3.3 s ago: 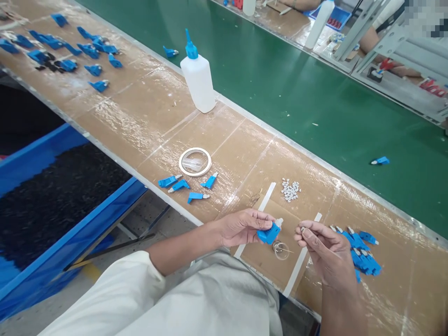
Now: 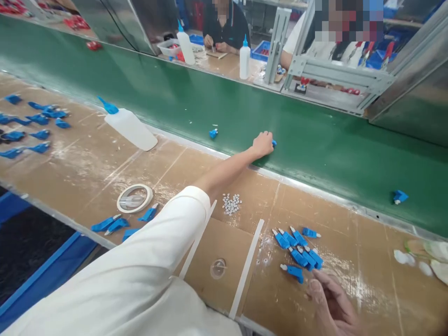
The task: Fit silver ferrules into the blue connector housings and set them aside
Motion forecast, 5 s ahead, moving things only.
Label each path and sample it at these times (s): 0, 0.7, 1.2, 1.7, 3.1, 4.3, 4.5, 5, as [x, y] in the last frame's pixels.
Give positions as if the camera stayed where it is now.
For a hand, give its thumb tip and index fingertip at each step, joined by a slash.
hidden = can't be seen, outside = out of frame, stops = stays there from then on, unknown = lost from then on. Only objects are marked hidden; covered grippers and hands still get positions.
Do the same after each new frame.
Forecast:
blue connector housing: [274, 143] [229, 192] [212, 214] [202, 217] [196, 249] [194, 244] [198, 235] [172, 231]
thin wooden applicator stick: [221, 267] [221, 267] [220, 261] [217, 260] [219, 259] [230, 266] [218, 264] [220, 260]
left hand: [274, 144]/[272, 139] [238, 201]/[229, 196] [220, 203]/[221, 212] [206, 222]/[217, 213] [212, 243]/[208, 246] [210, 239]/[207, 243] [209, 235]/[209, 236] [186, 232]/[193, 236]
right hand: [311, 279]/[312, 274] [247, 253]/[250, 245] [221, 260]/[224, 263] [216, 262]/[212, 261] [225, 266]/[220, 267] [235, 269]/[232, 270] [223, 269]/[217, 266] [289, 202]/[293, 203]

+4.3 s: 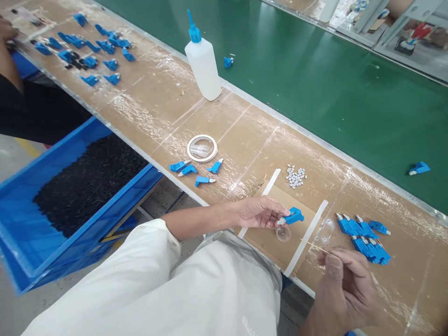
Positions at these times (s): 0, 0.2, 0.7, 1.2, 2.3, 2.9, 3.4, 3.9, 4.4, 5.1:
blue connector housing: [293, 217] [288, 208] [279, 203] [277, 188] [274, 191] [275, 189] [278, 203] [284, 208] stops
blue connector housing: [419, 168] [419, 168] [419, 168] hidden hidden hidden [352, 200] stops
thin wooden applicator stick: [314, 245] [286, 237] stops
small silver ferrule: hidden hidden hidden hidden hidden [313, 187] [310, 220] [298, 227] [303, 232] [306, 230]
left hand: [294, 215]/[285, 216] [287, 209]/[284, 210] [277, 202]/[273, 207] [277, 186]/[271, 194] [273, 189]/[269, 197] [274, 187]/[271, 193] [277, 202]/[274, 206] [283, 207]/[280, 213] [282, 209]/[279, 216] [281, 210]/[279, 217]
right hand: [326, 251]/[325, 251] [296, 244]/[291, 240] [375, 197]/[375, 199] unknown

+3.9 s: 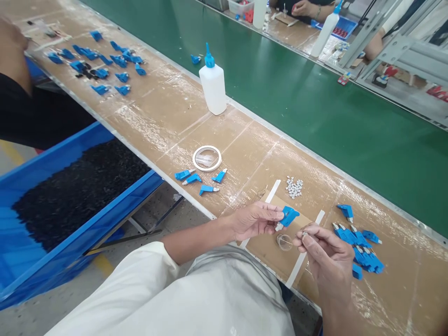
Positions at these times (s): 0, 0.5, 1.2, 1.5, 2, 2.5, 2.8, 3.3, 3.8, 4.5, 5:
blue connector housing: [288, 217] [288, 218] [288, 218] [289, 220] [290, 220] [290, 220] [290, 221] [293, 227] [290, 226] [288, 225] [314, 175]
left hand: [288, 215]/[283, 222] [287, 218]/[283, 224] [287, 218]/[283, 225] [289, 219]/[285, 227] [291, 222]/[287, 225] [290, 225]/[289, 225] [291, 227]/[289, 226] [294, 232]/[293, 230] [291, 230]/[294, 232] [294, 227]/[294, 228] [312, 175]/[305, 180]
right hand: [305, 236]/[304, 233] [310, 238]/[307, 234] [311, 238]/[308, 235] [304, 239]/[301, 235] [295, 236]/[293, 235] [292, 234]/[291, 236] [289, 236]/[292, 236] [294, 240]/[298, 235] [294, 237]/[293, 233] [293, 234]/[294, 229] [337, 304]/[329, 279]

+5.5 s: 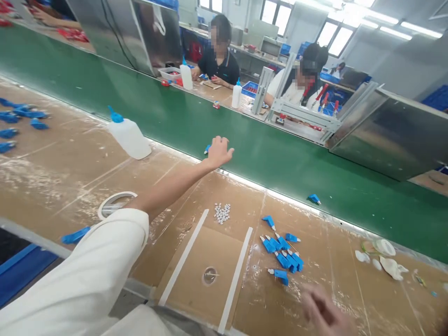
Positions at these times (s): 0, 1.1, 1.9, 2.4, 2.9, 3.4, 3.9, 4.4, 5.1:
blue connector housing: [208, 149] [89, 150] stops
blue connector housing: [314, 199] [274, 232] [212, 226] [206, 230] [205, 235] [212, 252] [213, 253] [211, 255] [184, 226]
thin wooden applicator stick: [213, 275] [213, 275] [214, 268] [210, 269] [207, 270] [216, 270] [214, 267] [208, 270] [206, 268]
left hand: [233, 151]/[229, 146] [257, 228]/[274, 223] [204, 227]/[214, 222] [197, 231]/[208, 227] [199, 234]/[204, 235] [199, 251]/[211, 253] [199, 253]/[212, 256] [197, 254]/[212, 256] [174, 225]/[187, 225]
right hand: [302, 286]/[299, 284] [266, 244]/[266, 240] [209, 271]/[216, 266] [206, 270]/[208, 272] [209, 273]/[203, 271] [225, 273]/[219, 275] [222, 269]/[215, 271] [218, 270]/[209, 276] [224, 263]/[221, 254]

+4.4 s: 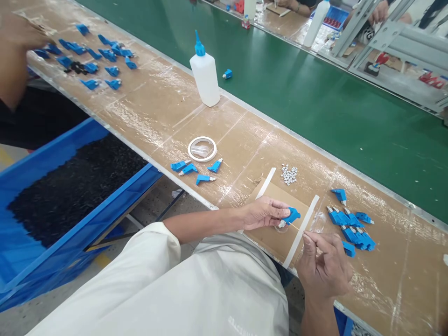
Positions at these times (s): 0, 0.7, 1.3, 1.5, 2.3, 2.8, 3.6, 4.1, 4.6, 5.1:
blue connector housing: [291, 216] [268, 179] [263, 171] [264, 173] [262, 172] [262, 174] [285, 187] [290, 196] [290, 202] [289, 203]
thin wooden applicator stick: [299, 230] [285, 228] stops
small silver ferrule: hidden hidden hidden hidden hidden [294, 181] [309, 204] [296, 214] [292, 214] hidden
left hand: [293, 213]/[294, 218] [270, 181]/[273, 183] [266, 179]/[273, 181] [267, 180]/[274, 182] [265, 179]/[272, 182] [265, 181]/[273, 183] [287, 189]/[294, 192] [293, 198]/[296, 193] [294, 207]/[295, 197] [294, 212]/[293, 199]
right hand: [307, 232]/[303, 235] [303, 226]/[298, 218] [300, 179]/[297, 184] [299, 179]/[296, 184] [297, 183]/[294, 183] [296, 183]/[295, 186] [310, 206]/[307, 206] [298, 215]/[297, 215] [295, 216]/[294, 218] [290, 218]/[291, 220]

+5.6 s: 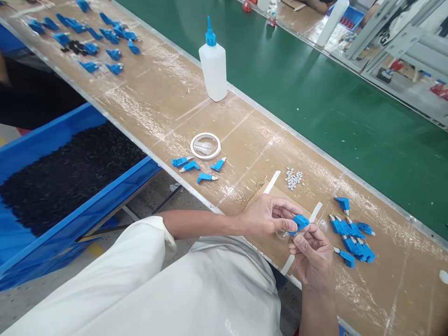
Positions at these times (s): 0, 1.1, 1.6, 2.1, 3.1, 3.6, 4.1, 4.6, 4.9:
blue connector housing: [299, 224] [356, 128] [250, 77] stops
blue connector housing: hidden outside outside outside [311, 205] [298, 202] [292, 202] [288, 201] [286, 202]
left hand: [306, 234]/[303, 218] [304, 140]/[302, 134] [303, 120]/[301, 111] [318, 167]/[304, 163] [307, 203]/[305, 199] [296, 202]/[296, 197] [292, 202]/[292, 198] [289, 202]/[289, 199] [287, 201]/[289, 199]

